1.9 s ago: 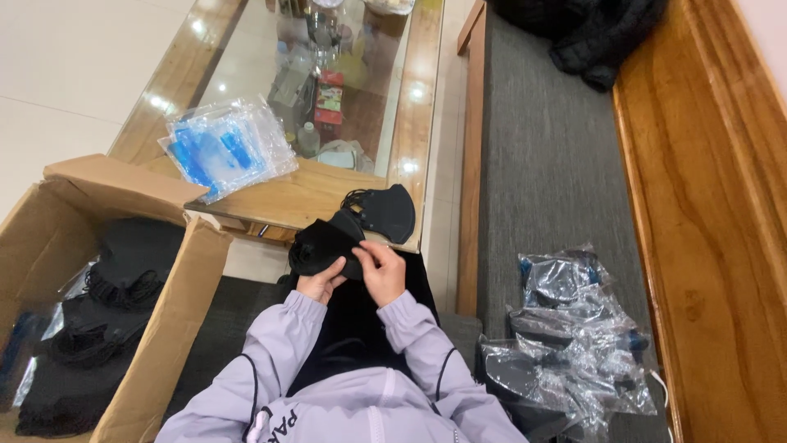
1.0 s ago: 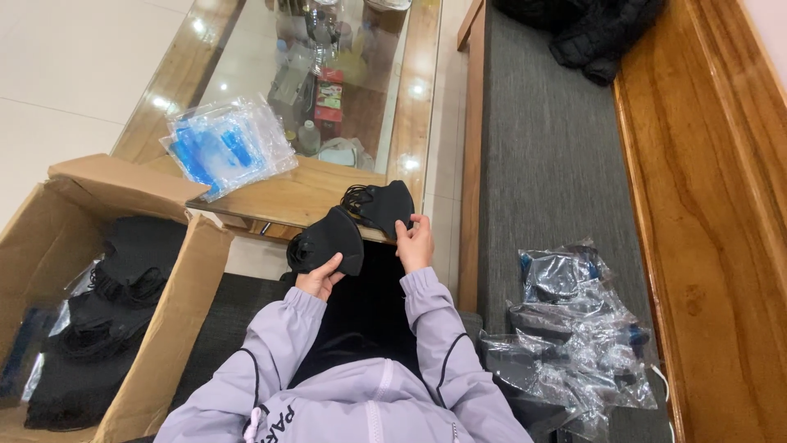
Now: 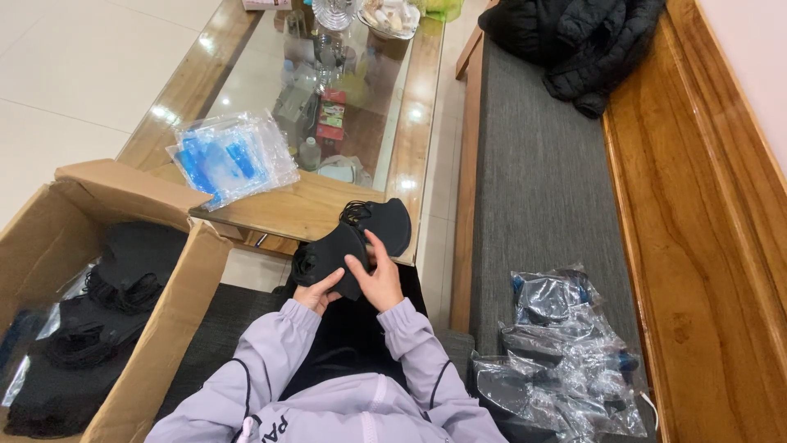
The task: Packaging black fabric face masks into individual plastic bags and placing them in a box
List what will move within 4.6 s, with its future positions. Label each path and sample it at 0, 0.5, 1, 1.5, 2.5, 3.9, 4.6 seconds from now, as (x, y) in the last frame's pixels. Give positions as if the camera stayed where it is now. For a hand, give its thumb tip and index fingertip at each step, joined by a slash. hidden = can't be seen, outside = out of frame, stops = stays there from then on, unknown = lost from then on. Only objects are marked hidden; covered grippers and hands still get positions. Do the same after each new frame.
black fabric face mask: hidden hidden hidden (322, 254) (387, 222) stops
left hand: (343, 272)/(330, 256) (352, 280)/(338, 262) (357, 282)/(345, 266) (343, 266)/(326, 253) (340, 269)/(330, 257) (344, 272)/(329, 254) (351, 275)/(339, 260)
right hand: (347, 260)/(364, 230) (355, 255)/(362, 226) (355, 253)/(359, 252) (349, 264)/(351, 251) (399, 240)/(403, 238) (389, 241)/(399, 229) (366, 245)/(372, 227)

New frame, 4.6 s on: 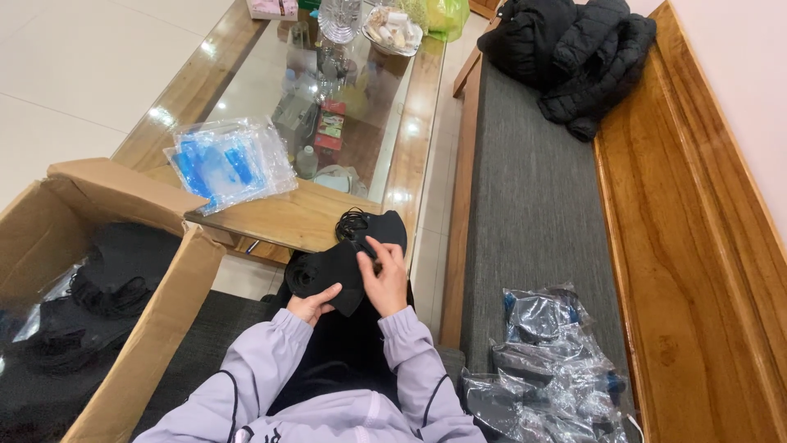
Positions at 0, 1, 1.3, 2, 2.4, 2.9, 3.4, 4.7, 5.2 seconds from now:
black fabric face mask: hidden (316, 265) (318, 264) (379, 237) (380, 235) (380, 236) (382, 237) (382, 237) hidden
black fabric face mask: hidden hidden hidden hidden hidden hidden hidden (317, 266) (369, 236)
left hand: (344, 286)/(332, 269) (333, 278)/(316, 265) (336, 282)/(319, 265) (330, 283)/(316, 266) (331, 283)/(320, 267) (332, 284)/(320, 267) (339, 283)/(323, 264) (334, 279)/(319, 266) (331, 284)/(315, 267)
right hand: (361, 256)/(367, 238) (338, 278)/(341, 269) (351, 270)/(351, 262) (392, 252)/(395, 248) (394, 250)/(400, 243) (393, 253)/(406, 240) (347, 266)/(363, 242) (337, 284)/(338, 273) (380, 257)/(381, 253)

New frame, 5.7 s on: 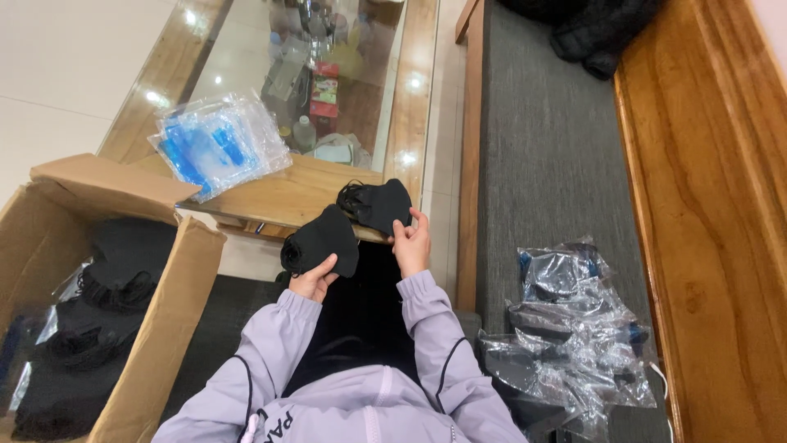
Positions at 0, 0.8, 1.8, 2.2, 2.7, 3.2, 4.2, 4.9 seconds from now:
black fabric face mask: hidden hidden hidden hidden (320, 241) (335, 235) (384, 202) (383, 199)
left hand: (335, 258)/(323, 244) (339, 254)/(327, 239) (347, 260)/(334, 244) (358, 267)/(340, 249) (344, 253)/(326, 240) stops
right hand: (396, 222)/(408, 212) (380, 227)/(384, 206) (352, 250)/(364, 214) (359, 240)/(358, 227) (346, 251)/(348, 243) (368, 235)/(365, 227) (393, 223)/(396, 209) (389, 224)/(394, 210)

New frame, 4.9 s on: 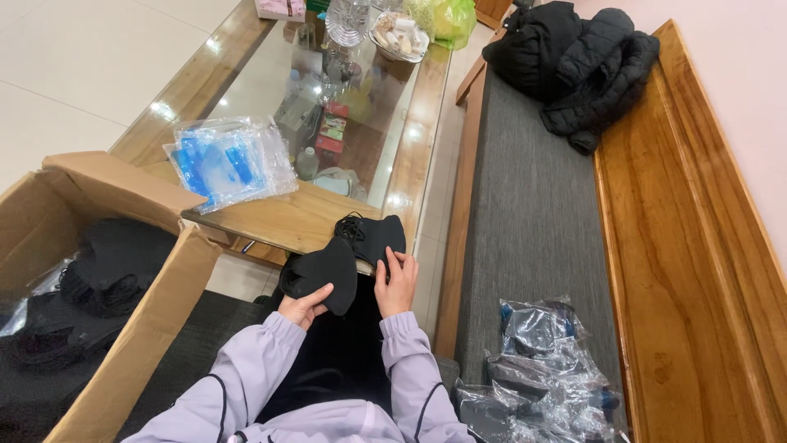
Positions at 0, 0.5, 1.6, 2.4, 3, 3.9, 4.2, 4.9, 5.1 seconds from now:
black fabric face mask: hidden hidden hidden (324, 267) (377, 242) stops
left hand: (333, 287)/(317, 267) (336, 286)/(320, 268) (344, 299)/(331, 279) (327, 291)/(317, 275) (327, 289)/(315, 271) (332, 292)/(317, 273) (337, 293)/(321, 272) (342, 302)/(331, 284) (344, 302)/(334, 285)
right hand: (380, 261)/(386, 248) (360, 264)/(370, 245) (346, 273)/(349, 270) (360, 272)/(353, 264) (387, 262)/(405, 249) (383, 260)/(391, 248) (342, 274)/(363, 249) (352, 269)/(354, 248) (354, 269)/(351, 263)

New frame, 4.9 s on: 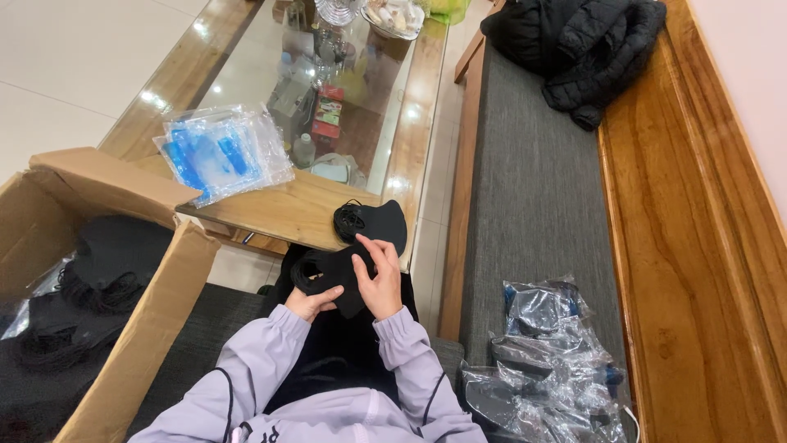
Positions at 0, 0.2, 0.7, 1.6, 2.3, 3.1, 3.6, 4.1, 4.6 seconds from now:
stack of black face masks: (331, 273) (330, 276) (316, 260) (319, 262) (321, 262) (325, 263) (326, 264) (329, 272) (316, 258)
black fabric face mask: hidden hidden (316, 257) (381, 224) stops
left hand: (347, 289)/(335, 272) (348, 289)/(338, 273) (332, 275)/(321, 260) (331, 278)/(322, 264) (332, 280)/(323, 264) (336, 276)/(323, 258) (342, 280)/(331, 263) (349, 286)/(339, 274) (333, 272)/(319, 256)
right hand: (355, 256)/(356, 235) (356, 257)/(354, 251) (339, 271)/(342, 260) (392, 242)/(399, 235) (383, 247)/(391, 225) (357, 253)/(367, 229) (348, 262)/(361, 229) (349, 258)/(349, 254) (333, 275)/(333, 264)

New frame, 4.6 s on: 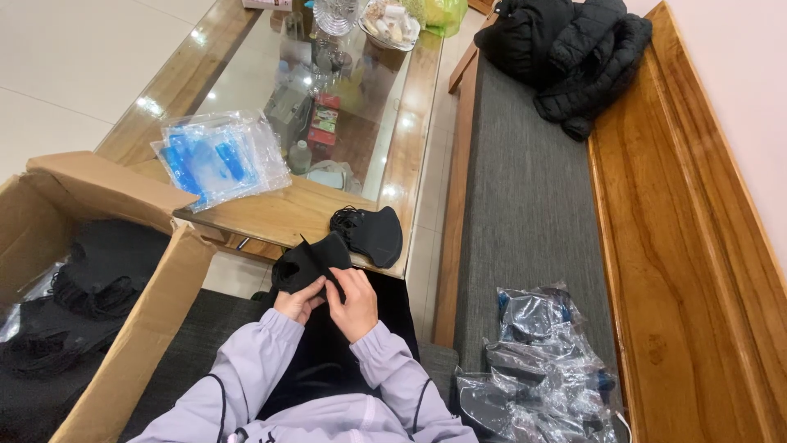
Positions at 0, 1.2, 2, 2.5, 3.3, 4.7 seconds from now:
black fabric face mask: (306, 263) (375, 235) stops
right hand: (328, 281)/(328, 270) (385, 251)/(396, 248) (380, 251)/(388, 240) (379, 251)/(388, 240) (342, 277)/(354, 244) (341, 276)/(337, 268)

